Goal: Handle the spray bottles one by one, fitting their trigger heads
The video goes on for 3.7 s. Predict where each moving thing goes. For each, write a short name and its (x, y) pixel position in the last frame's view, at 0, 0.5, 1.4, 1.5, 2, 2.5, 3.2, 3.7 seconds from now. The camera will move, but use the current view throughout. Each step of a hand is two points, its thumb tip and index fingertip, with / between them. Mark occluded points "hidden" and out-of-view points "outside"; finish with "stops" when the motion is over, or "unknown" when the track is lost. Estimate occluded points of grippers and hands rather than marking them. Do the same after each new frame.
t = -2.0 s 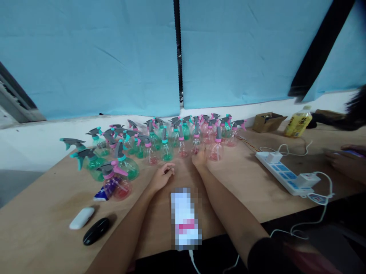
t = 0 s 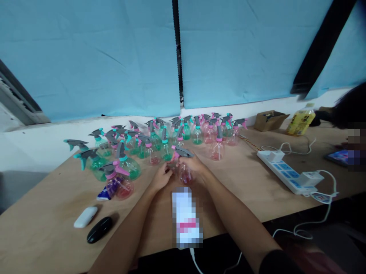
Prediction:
clear pink spray bottle with grey and pink trigger head: (184, 166) (183, 166) (183, 166) (183, 166) (183, 166) (188, 156) (198, 146) (198, 143)
right hand: (180, 162)/(176, 160) (179, 161)/(175, 160) (178, 162)/(173, 160) (179, 162)/(174, 160) (179, 162)/(175, 160) (185, 151)/(185, 144) (198, 148)/(204, 144) (197, 153)/(204, 144)

